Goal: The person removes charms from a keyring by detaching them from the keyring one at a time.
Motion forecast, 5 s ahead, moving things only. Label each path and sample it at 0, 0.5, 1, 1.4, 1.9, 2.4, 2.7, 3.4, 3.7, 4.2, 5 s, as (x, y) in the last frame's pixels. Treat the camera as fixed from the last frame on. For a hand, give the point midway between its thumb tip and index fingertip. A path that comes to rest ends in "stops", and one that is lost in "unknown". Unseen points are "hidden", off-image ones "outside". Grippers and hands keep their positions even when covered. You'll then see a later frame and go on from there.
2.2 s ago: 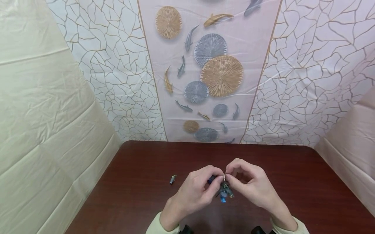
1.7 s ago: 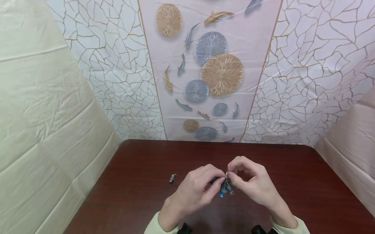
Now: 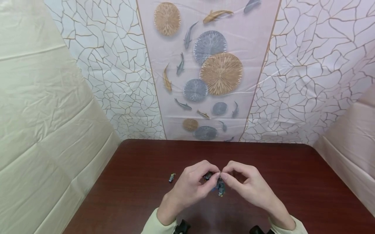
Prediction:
bright blue charm: (208, 176) (206, 173) (206, 172) (208, 174) (207, 173) (206, 172) (207, 173) (205, 170) stops
left hand: (223, 173) (221, 172) (221, 171) (222, 172) (222, 172) (221, 170) (222, 172) (220, 168) stops

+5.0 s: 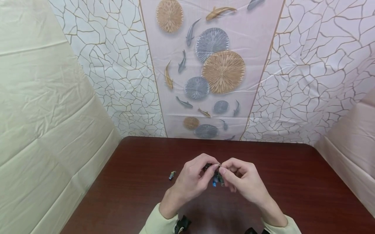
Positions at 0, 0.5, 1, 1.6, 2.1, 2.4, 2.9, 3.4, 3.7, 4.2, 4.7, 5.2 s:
bright blue charm: (207, 167) (200, 165) (197, 163) (190, 168) (189, 173) (189, 175) stops
left hand: (221, 165) (215, 162) (203, 158) (196, 161) (195, 166) (195, 168) (194, 171) (193, 167) (194, 164) (199, 161) (206, 163) (220, 176)
right hand: (224, 171) (223, 171) (228, 167) (226, 167) (225, 167) (225, 168) (226, 168) (227, 168) (226, 168) (227, 167) stops

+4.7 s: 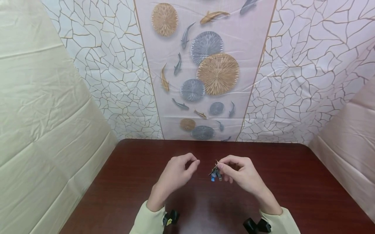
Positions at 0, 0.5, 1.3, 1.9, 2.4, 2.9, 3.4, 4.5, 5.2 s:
keyring with charms: (216, 172) (217, 170) (218, 167) (219, 168) (218, 170) (219, 176) (216, 177) (221, 181) (220, 178)
left hand: (202, 163) (216, 176) (222, 175) (219, 171) (218, 171) (219, 173) (218, 169) (223, 176) (220, 174)

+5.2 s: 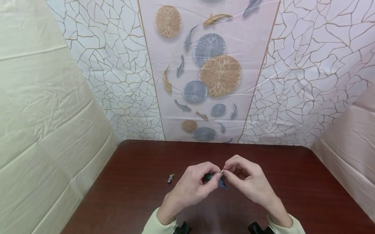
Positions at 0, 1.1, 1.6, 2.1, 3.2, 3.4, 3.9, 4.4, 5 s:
right hand: (228, 171) (230, 169) (229, 174) (227, 175) stops

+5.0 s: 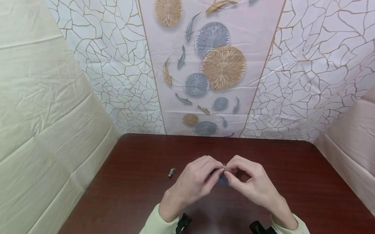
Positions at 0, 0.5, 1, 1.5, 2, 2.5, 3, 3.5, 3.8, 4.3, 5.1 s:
green charm: hidden hidden hidden hidden (209, 169) (211, 171) (204, 167) (203, 170) (202, 172) (201, 174) (202, 178)
left hand: (226, 169) (226, 167) (224, 166) (225, 167) (223, 166) (225, 168) (219, 162) (206, 154) (203, 158) (208, 166) (205, 171)

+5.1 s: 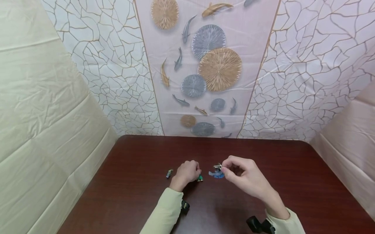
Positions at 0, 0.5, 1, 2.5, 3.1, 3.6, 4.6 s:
keyring with charms: (217, 172) (216, 172) (216, 172) (221, 165) (224, 163) (223, 164) (224, 168)
left hand: (203, 171) (201, 164) (202, 158) (222, 166) (224, 165) (223, 169) (225, 170)
right hand: (226, 170) (224, 169) (224, 169) (228, 164) stops

